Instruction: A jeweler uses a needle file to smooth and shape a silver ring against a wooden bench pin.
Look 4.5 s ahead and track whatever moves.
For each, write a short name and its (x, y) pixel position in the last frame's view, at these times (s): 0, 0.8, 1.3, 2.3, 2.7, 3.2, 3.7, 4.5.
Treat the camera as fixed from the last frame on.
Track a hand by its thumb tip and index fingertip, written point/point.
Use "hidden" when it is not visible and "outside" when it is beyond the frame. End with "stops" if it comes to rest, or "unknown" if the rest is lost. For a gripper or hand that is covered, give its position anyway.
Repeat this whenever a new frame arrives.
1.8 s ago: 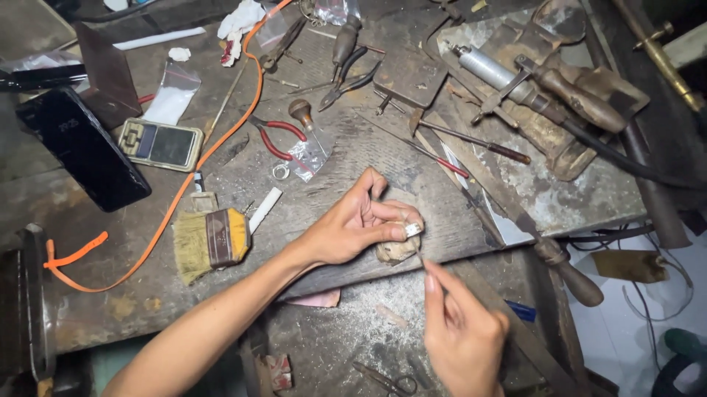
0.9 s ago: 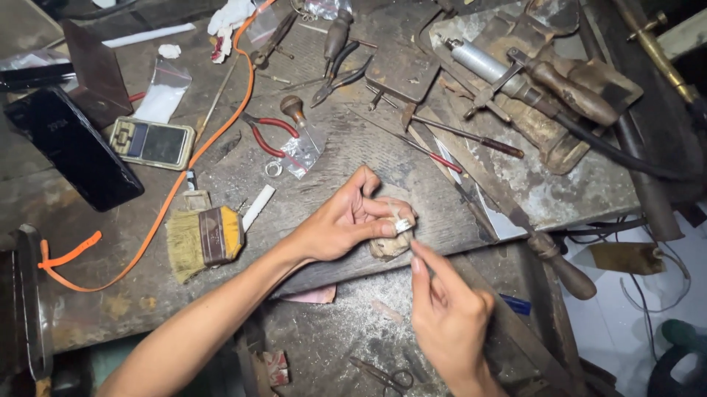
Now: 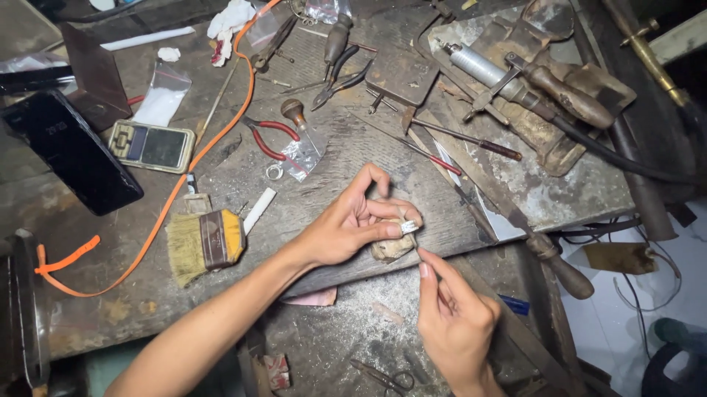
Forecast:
needle file with dark red handle: (414, 241) (419, 258) (419, 254) (410, 232) (410, 231) (420, 262) stops
right hand: (423, 271)/(423, 251) (428, 292)/(427, 269) (428, 284)/(427, 265) (415, 257)/(413, 238) (413, 256)/(412, 236) (429, 290)/(423, 269) stops

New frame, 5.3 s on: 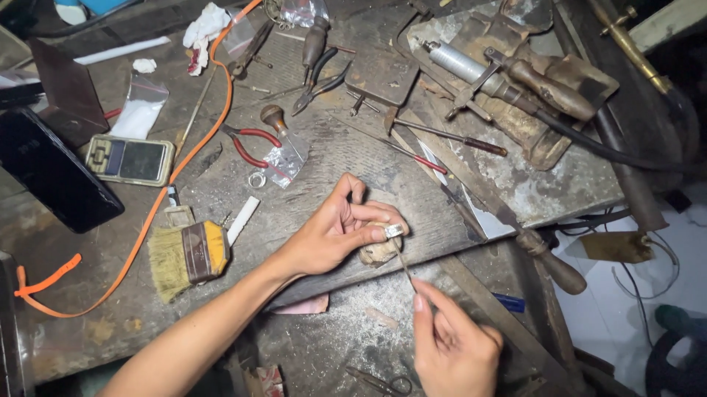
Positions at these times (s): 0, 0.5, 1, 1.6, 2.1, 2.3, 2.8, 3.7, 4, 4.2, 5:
wide silver ring: (393, 230) (394, 229) (394, 230) (393, 230) (394, 230) (394, 231) (386, 218) (371, 268) (397, 256) (395, 254) (362, 254)
needle file with dark red handle: (409, 275) (401, 246) (396, 234) (410, 276) (397, 242) (407, 263) (453, 241) (386, 197) stops
left hand: (385, 232)/(356, 210) (385, 232)/(357, 211) (383, 231)/(358, 210) (386, 231)/(355, 210) (386, 229)/(355, 205) (385, 229)/(355, 207) (375, 220)/(335, 202) (362, 274)/(322, 240) (345, 251)/(312, 213) (330, 236)/(319, 227) (353, 261)/(354, 218)
right hand: (414, 299)/(415, 282) (406, 269)/(402, 254) (400, 259)/(399, 241) (416, 306)/(412, 282) (407, 271)/(403, 251) (414, 287)/(411, 266) (463, 273)/(463, 252) (383, 324)/(356, 306) (360, 331)/(338, 279) (358, 331)/(336, 271) (331, 342)/(317, 307)

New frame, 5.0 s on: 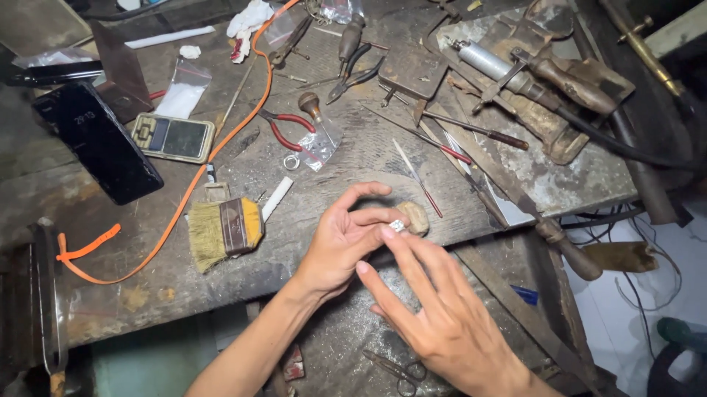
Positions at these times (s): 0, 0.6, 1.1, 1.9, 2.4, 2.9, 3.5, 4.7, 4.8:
wide silver ring: (397, 226) (398, 244) (412, 261) (424, 237) (425, 242) (424, 265) (417, 265) (431, 242) (432, 241)
left hand: (390, 231)/(389, 194) (392, 242)/(393, 202) (407, 257)/(406, 220) (366, 212)/(361, 190) (397, 238)/(407, 231) (410, 273)/(421, 255) (408, 276)/(419, 254) (388, 239)/(392, 240) (388, 239)/(392, 240)
right hand: (371, 300)/(362, 266) (364, 345)/(308, 292) (350, 324)/(316, 261) (366, 250)/(381, 213) (377, 262)/(382, 236) (395, 287)/(386, 270) (383, 286)/(375, 270) (391, 258)/(389, 245) (392, 257)/(390, 246)

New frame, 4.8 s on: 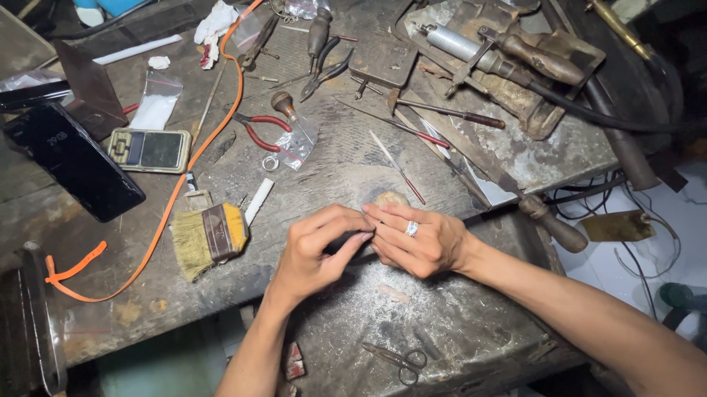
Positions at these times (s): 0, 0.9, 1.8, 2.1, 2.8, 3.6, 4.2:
wide silver ring: (412, 228) (413, 278) (354, 232) (370, 220) (395, 195) (397, 193) (401, 196)
needle file with dark red handle: (398, 168) (398, 168) (398, 168) (398, 168) (481, 240) (443, 231) (439, 229)
left hand: (367, 230)/(371, 231) (401, 286)/(423, 267) (363, 242)/(367, 222) (382, 233)/(380, 208) (397, 208)/(397, 184) (403, 202)/(395, 184) (401, 205)/(404, 186)
right hand: (373, 248)/(372, 237) (422, 395)/(393, 386) outside/(415, 374) (403, 183)/(398, 159) (481, 254)/(471, 232) (453, 245)/(450, 235) (449, 245)/(443, 235)

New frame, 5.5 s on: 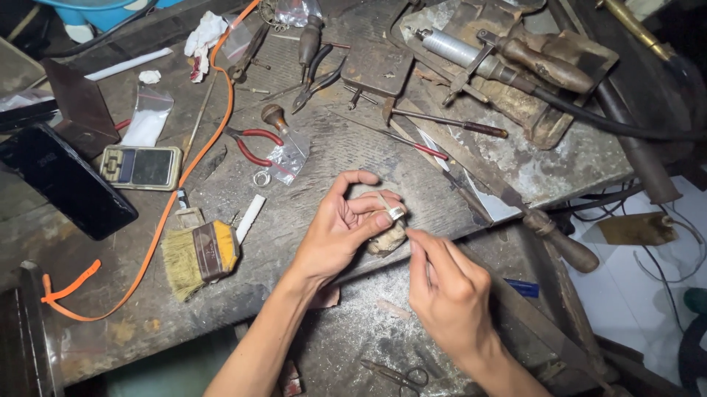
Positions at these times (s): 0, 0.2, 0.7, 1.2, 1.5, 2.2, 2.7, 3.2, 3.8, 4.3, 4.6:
needle file with dark red handle: (405, 228) (412, 251) (412, 252) (407, 234) (413, 256) (404, 230) (414, 249) (418, 254) (400, 222) (416, 249) (400, 221)
right hand: (415, 245)/(410, 231) (424, 269)/(418, 258) (424, 270)/(419, 259) (415, 252)/(409, 240) (424, 274)/(418, 261) (413, 244)/(406, 235) (426, 268)/(418, 258) (429, 269)/(422, 260) (406, 239)/(403, 227) (424, 263)/(418, 255) (411, 240)/(406, 231)

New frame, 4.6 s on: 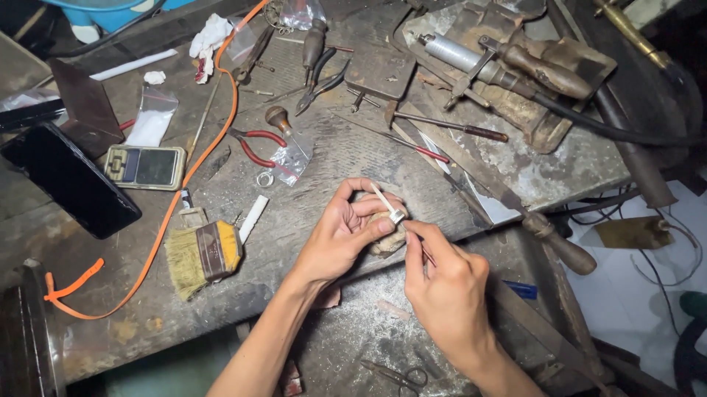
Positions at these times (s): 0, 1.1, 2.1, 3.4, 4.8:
needle file with dark red handle: (401, 222) (414, 241) (411, 237) (419, 255) (415, 239)
right hand: (411, 241)/(407, 232) (422, 257)/(414, 244) (416, 251)/(411, 242) (429, 272)/(424, 257) (425, 255)/(419, 244)

